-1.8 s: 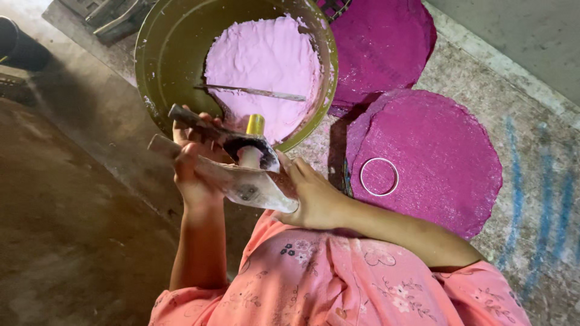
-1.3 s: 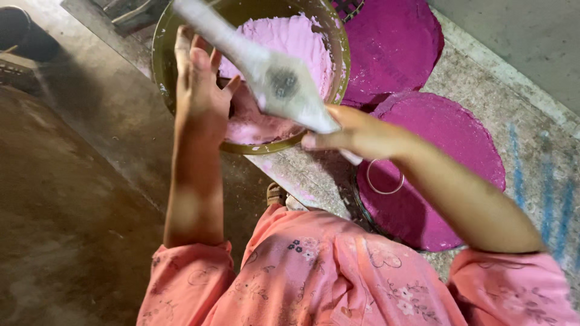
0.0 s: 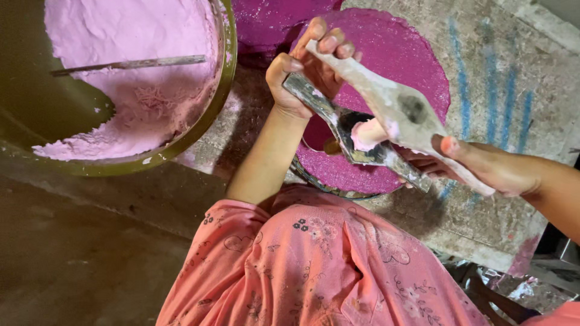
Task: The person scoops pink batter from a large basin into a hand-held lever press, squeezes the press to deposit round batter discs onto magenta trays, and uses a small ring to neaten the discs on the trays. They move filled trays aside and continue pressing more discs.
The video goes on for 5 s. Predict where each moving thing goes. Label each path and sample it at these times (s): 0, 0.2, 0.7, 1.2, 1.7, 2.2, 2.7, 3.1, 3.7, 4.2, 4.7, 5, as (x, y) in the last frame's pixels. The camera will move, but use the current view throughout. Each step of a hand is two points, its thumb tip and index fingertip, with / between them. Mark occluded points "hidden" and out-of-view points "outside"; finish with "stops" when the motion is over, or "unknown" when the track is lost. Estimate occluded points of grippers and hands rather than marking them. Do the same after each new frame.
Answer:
hand-held lever batter press: (385, 127) (361, 116) (366, 111) (342, 109) (357, 104) (384, 109) (455, 144) (467, 146) (471, 143) (449, 135) (378, 71) (343, 58)
small white ring: (317, 136) (317, 136) (317, 136) (317, 136) (317, 136) (317, 136) (326, 127) (325, 127) (336, 102) (332, 83) stops
left hand: (294, 65)/(314, 34) (267, 46)/(288, 34) (287, 41)/(302, 36) (265, 29)/(280, 32) (279, 22)/(296, 24) (300, 95)/(311, 91) (318, 152)/(317, 147) (316, 135)/(320, 100) (335, 133)/(320, 63) (324, 85)/(326, 45) outside/(311, 1) outside/(272, 4)
right hand: (446, 138)/(410, 150) (418, 128)/(392, 139) (406, 130)/(398, 147) (382, 129)/(374, 156) (391, 120)/(382, 145) (426, 162)/(386, 132) (467, 200)/(434, 149) (475, 203)/(436, 160) (479, 196)/(440, 154) (462, 182)/(429, 144) (419, 83)/(404, 124) (381, 72)/(380, 102)

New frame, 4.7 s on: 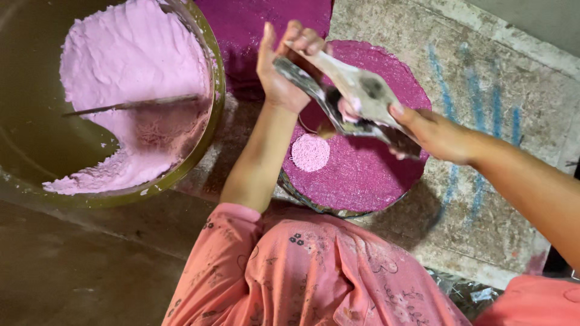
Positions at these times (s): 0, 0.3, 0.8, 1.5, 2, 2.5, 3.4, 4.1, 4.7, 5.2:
hand-held lever batter press: (355, 101) (323, 90) (332, 80) (329, 79) (348, 79) (465, 128) (325, 277) (139, 182) (48, 117) (45, 128)
small white ring: (317, 116) (317, 116) (317, 116) (317, 116) (317, 116) (319, 111) (347, 63) stops
left hand: (264, 24)/(287, 45) (232, 30)/(254, 48) (249, 14)/(270, 36) (252, 17)/(270, 36) (270, 39)/(293, 31) (328, 130)/(308, 79) (316, 262)/(341, 237) (127, 212)/(160, 192) (83, 139)/(81, 127) (88, 164)/(96, 144)
right hand: (395, 110)/(389, 147) (357, 103)/(362, 128) (361, 98)/(368, 101) (360, 95)/(363, 101) (379, 111)/(371, 109) (461, 174)/(431, 151) (393, 299)/(371, 240) (204, 109)/(176, 113) (85, 116)/(50, 108) (68, 97)/(22, 76)

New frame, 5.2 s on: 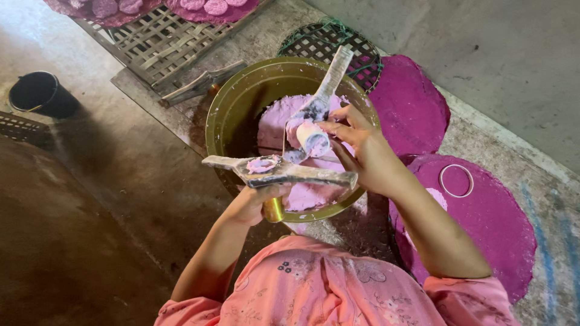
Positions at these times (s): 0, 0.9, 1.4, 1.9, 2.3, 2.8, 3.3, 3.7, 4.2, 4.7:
hand-held lever batter press: (285, 158) (229, 136) (220, 144) (218, 142) (204, 134) (279, 158) (269, 152) (239, 134) (255, 122) (285, 146)
thin flat batter spatula: (270, 149) (270, 149) (293, 173) (283, 202) (286, 195) (322, 165) (309, 156) (308, 140) (321, 146) (315, 156)
left hand: (283, 189)/(287, 178) (252, 137)/(223, 113) (235, 142)/(224, 134) (235, 137)/(210, 120) (226, 136)/(217, 127) (279, 164)/(274, 129) (278, 156)/(274, 130) (260, 140)/(251, 117) (269, 133)/(255, 120) (282, 144)/(267, 115)
right hand: (329, 147)/(317, 130) (324, 151)/(310, 141) (334, 181)/(320, 172) (293, 213)/(293, 220) (313, 210)/(301, 205) (341, 173)/(329, 174) (357, 165)/(337, 149) (354, 162)/(336, 142) (332, 168)/(319, 146) (336, 162)/(330, 159)

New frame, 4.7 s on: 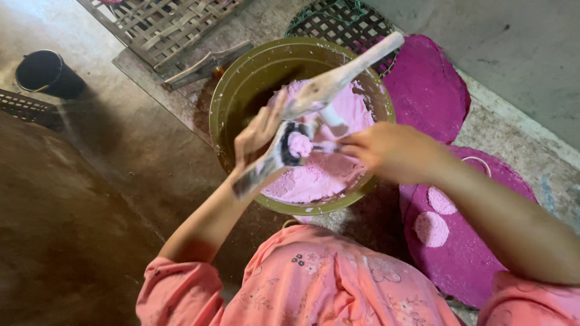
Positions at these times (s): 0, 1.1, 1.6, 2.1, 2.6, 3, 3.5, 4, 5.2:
hand-held lever batter press: (297, 136) (258, 118) (248, 114) (393, 248) (488, 284) outside outside outside (513, 268)
small white ring: (475, 171) (475, 171) (475, 171) (475, 171) (475, 171) (475, 171) (475, 171) (417, 211) (425, 235)
thin flat batter spatula: (328, 147) (301, 128) (292, 148) (283, 165) stops
round magenta cloth-covered tray: (471, 225) (471, 225) (471, 225) (471, 225) (471, 225) (454, 224) (461, 231) (474, 228) (474, 228)
left hand: (295, 134)/(279, 103) (271, 127)/(256, 111) (265, 144)/(264, 127) (387, 255)/(386, 233) (477, 304)/(500, 272) (452, 166)/(432, 138) (412, 233)/(389, 201) (418, 242)/(424, 224) (466, 196)/(496, 185)
right hand: (352, 156)/(345, 152) (323, 152)/(313, 133) (327, 139)/(320, 105) (467, 281)/(468, 266) outside/(517, 281) outside/(546, 291) outside/(562, 280) (567, 322)/(548, 271) (564, 294)/(509, 296)

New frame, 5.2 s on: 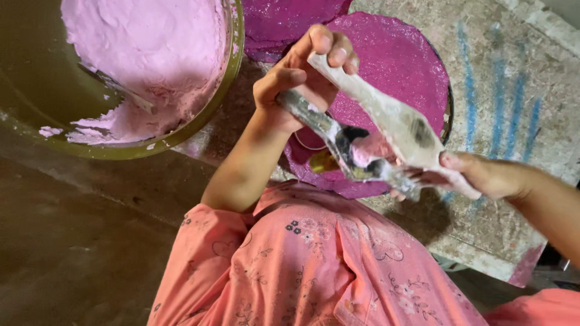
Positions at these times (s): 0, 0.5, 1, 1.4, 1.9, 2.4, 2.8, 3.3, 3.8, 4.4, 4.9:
hand-held lever batter press: (381, 145) (336, 110) (346, 106) (329, 114) (342, 106) (390, 98) (438, 108) (389, 104) (338, 69) (341, 55) (350, 57)
small white ring: (313, 131) (313, 131) (313, 131) (313, 131) (313, 131) (313, 131) (316, 122) (321, 88) stops
left hand: (291, 73)/(328, 45) (244, 31)/(257, 31) (265, 24)/(282, 31) (243, 21)/(259, 35) (255, 15)/(275, 28) (314, 110)/(304, 61) (318, 145)/(313, 74) (327, 58)/(339, 22) outside/(260, 2) outside outside/(280, 3)
right hand: (439, 154)/(402, 166) (389, 124)/(369, 138) (386, 122)/(380, 138) (367, 128)/(362, 157) (376, 119)/(371, 145) (433, 150)/(390, 122) (476, 159)/(429, 114) (428, 138)/(390, 152) (376, 83)/(379, 112) (372, 74)/(377, 73) (382, 74)/(387, 92)

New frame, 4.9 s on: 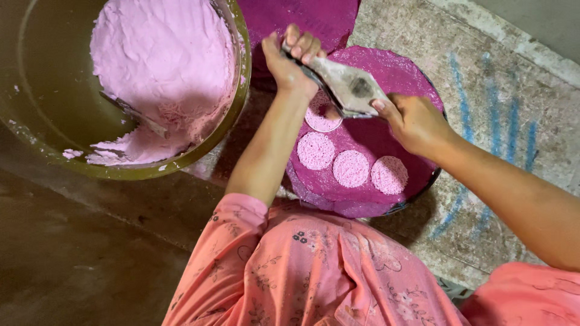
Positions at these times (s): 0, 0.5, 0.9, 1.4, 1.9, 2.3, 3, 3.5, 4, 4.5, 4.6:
hand-held lever batter press: (346, 89) (336, 82) (414, 94) (484, 149) (335, 242) (230, 185) (133, 107) (93, 92) (30, 81) (30, 85) (22, 84)
small white ring: (323, 111) (323, 111) (324, 114) (351, 77) (354, 73) stops
thin flat batter spatula: (136, 114) (136, 114) (136, 114) (136, 114) (136, 114) (136, 114) hidden hidden (141, 93) (164, 108) (170, 117)
left hand: (274, 28)/(288, 46) (259, 11)/(284, 26) (334, 131)/(316, 83) (369, 117)/(362, 46) (330, 232)/(334, 203) (192, 184)/(201, 173) (170, 135)/(167, 119) (125, 93)/(81, 66) (57, 75)/outside (55, 76)/outside (50, 73)/(2, 61)
right hand: (373, 103)/(379, 117) (362, 100)/(366, 104) (433, 145)/(406, 125) (471, 199)/(441, 173) (382, 235)/(385, 203) (323, 230)/(327, 205) (189, 125)/(158, 68) (139, 107)/(72, 98) (160, 110)/(161, 100) (201, 119)/(193, 110) (204, 130)/(196, 122)

